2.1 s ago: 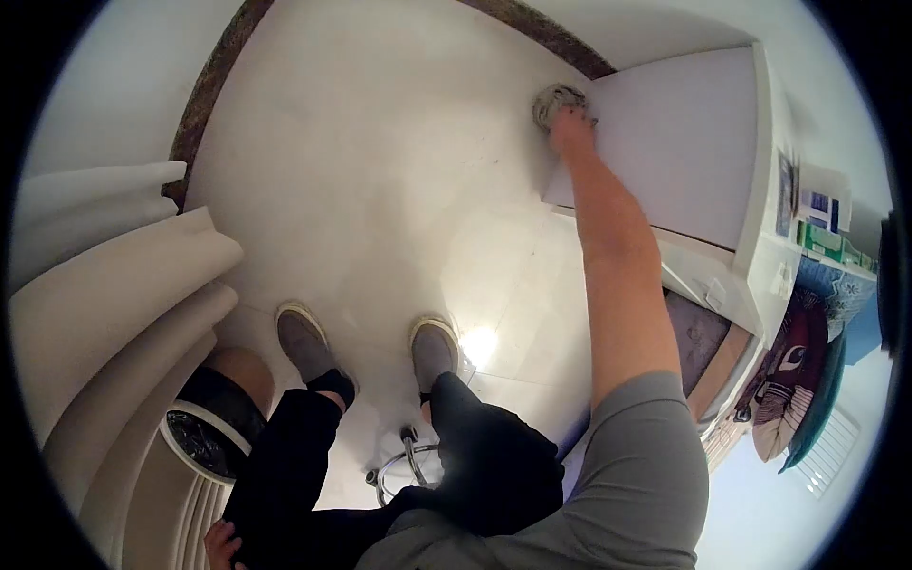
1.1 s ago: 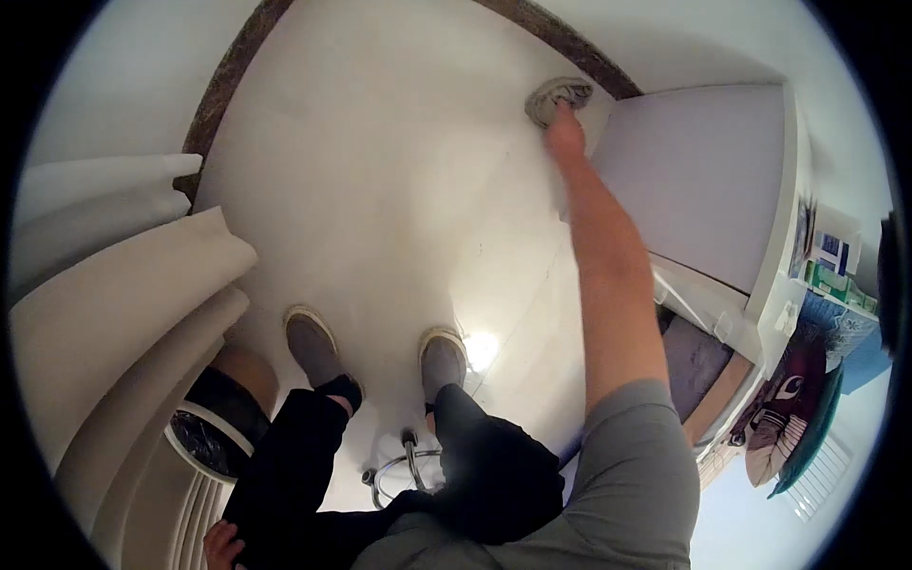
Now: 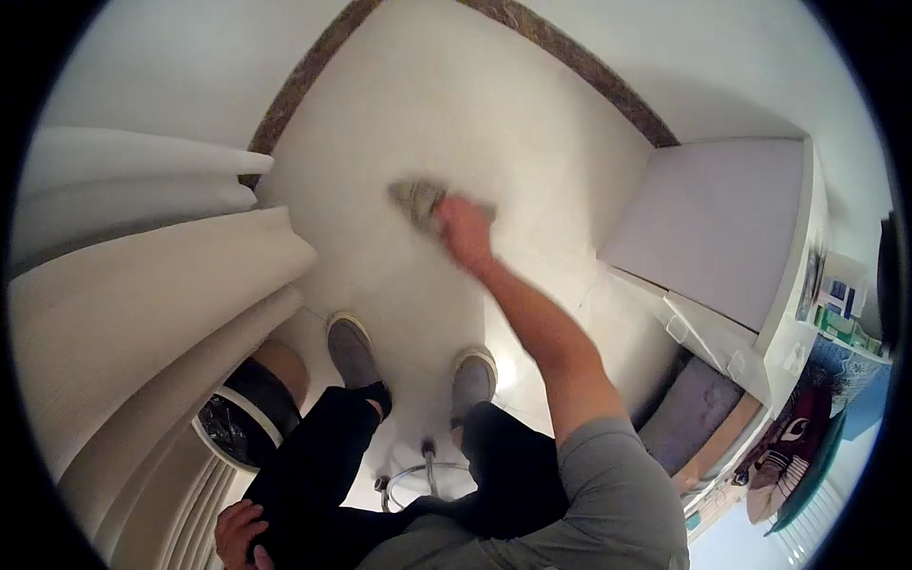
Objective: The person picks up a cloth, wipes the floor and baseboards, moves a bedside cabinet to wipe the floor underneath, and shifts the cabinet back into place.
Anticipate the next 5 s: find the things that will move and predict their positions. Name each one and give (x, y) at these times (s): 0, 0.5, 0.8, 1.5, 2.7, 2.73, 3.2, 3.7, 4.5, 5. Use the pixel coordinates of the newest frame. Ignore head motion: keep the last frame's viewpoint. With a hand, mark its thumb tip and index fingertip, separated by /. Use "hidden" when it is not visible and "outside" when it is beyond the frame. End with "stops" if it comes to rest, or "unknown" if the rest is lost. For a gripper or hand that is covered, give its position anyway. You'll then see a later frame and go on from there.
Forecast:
grey cleaning cloth: (426, 202) (550, 136) (391, 84) (578, 116) (534, 167) (547, 151) (463, 287) (632, 161) (556, 251) (549, 339)
left hand: (261, 548)/(263, 520) (236, 541)/(239, 517) (231, 533)/(233, 507) (230, 529)/(234, 508) (242, 538)/(249, 514) (243, 539)/(250, 515) (251, 542)/(259, 518) (249, 536)/(257, 510) (273, 560)/(273, 541) outside/(300, 561)
right hand: (449, 221)/(440, 208) (566, 148)/(571, 125) (395, 100)/(400, 75) (577, 124)/(590, 123) (555, 163)/(553, 123) (551, 154)/(550, 119) (475, 288)/(473, 261) (628, 174)/(637, 158) (566, 261)/(574, 235) (552, 348)/(559, 330)

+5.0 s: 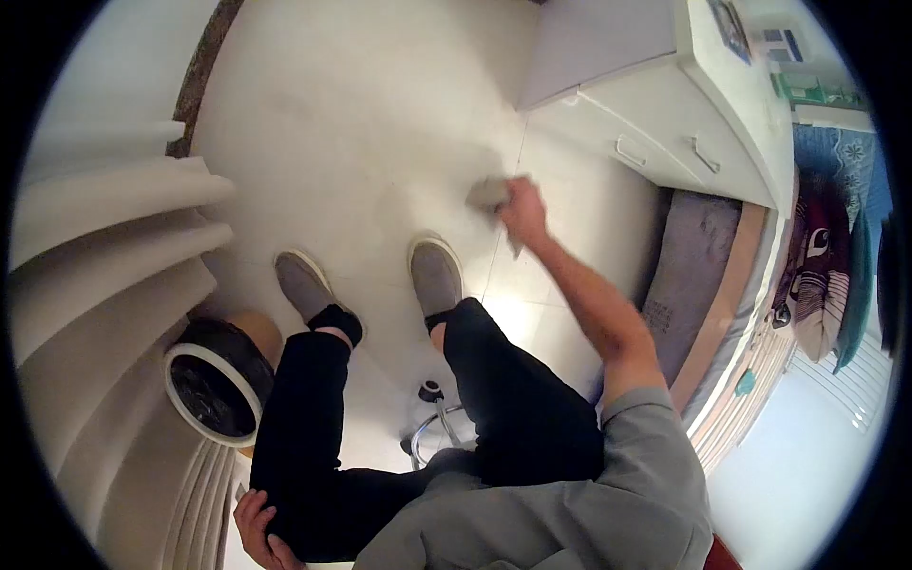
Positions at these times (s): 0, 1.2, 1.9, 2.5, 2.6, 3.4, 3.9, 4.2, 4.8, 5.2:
grey cleaning cloth: (493, 198) (520, 180) (505, 226) (505, 201) (504, 202) (505, 205) (502, 174) (558, 204) (521, 267) (606, 205)
left hand: (276, 533)/(273, 513) (308, 546)/(298, 522) (309, 547)/(302, 525) (273, 531)/(268, 508) (269, 529)/(266, 506) (275, 535)/(269, 511) (281, 538)/(274, 512) (288, 543)/(274, 509) (279, 534)/(270, 509) (274, 534)/(265, 507)
right hand: (501, 207)/(501, 185) (516, 206)/(513, 179) (512, 241)/(512, 210) (509, 203)/(523, 160) (511, 204)/(525, 159) (517, 209)/(522, 187) (500, 196)/(505, 172) (567, 214)/(569, 192) (534, 272)/(535, 248) (602, 214)/(611, 199)

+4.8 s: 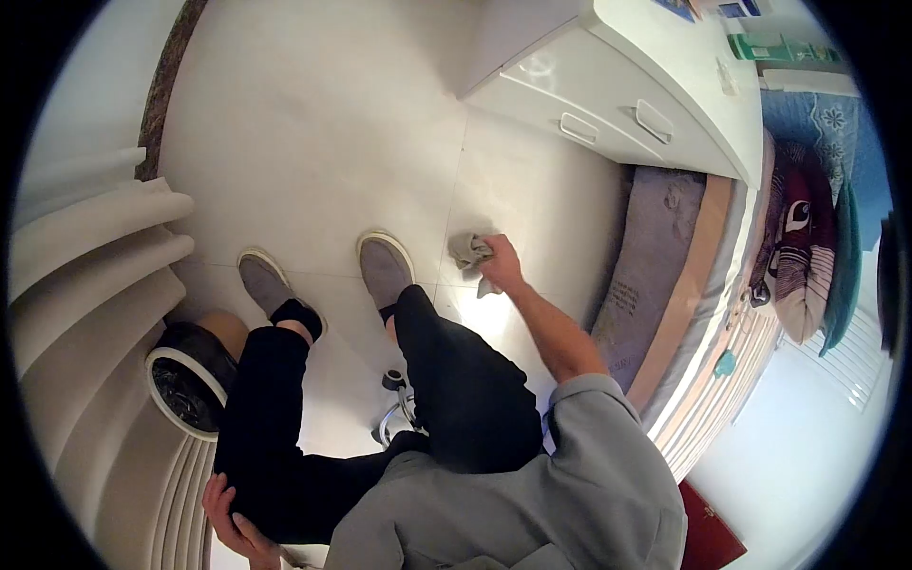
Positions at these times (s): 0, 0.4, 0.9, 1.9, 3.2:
grey cleaning cloth: (473, 255) (563, 187) (528, 245) (353, 93) (291, 194)
left hand: (235, 511)/(230, 489) (233, 511)/(227, 488) (239, 515)/(231, 492) (291, 302)/(255, 314) (284, 299)/(265, 311)
right hand: (486, 259)/(487, 234) (559, 197)/(569, 180) (534, 252)/(537, 233) (348, 102)/(350, 77) (294, 191)/(283, 186)

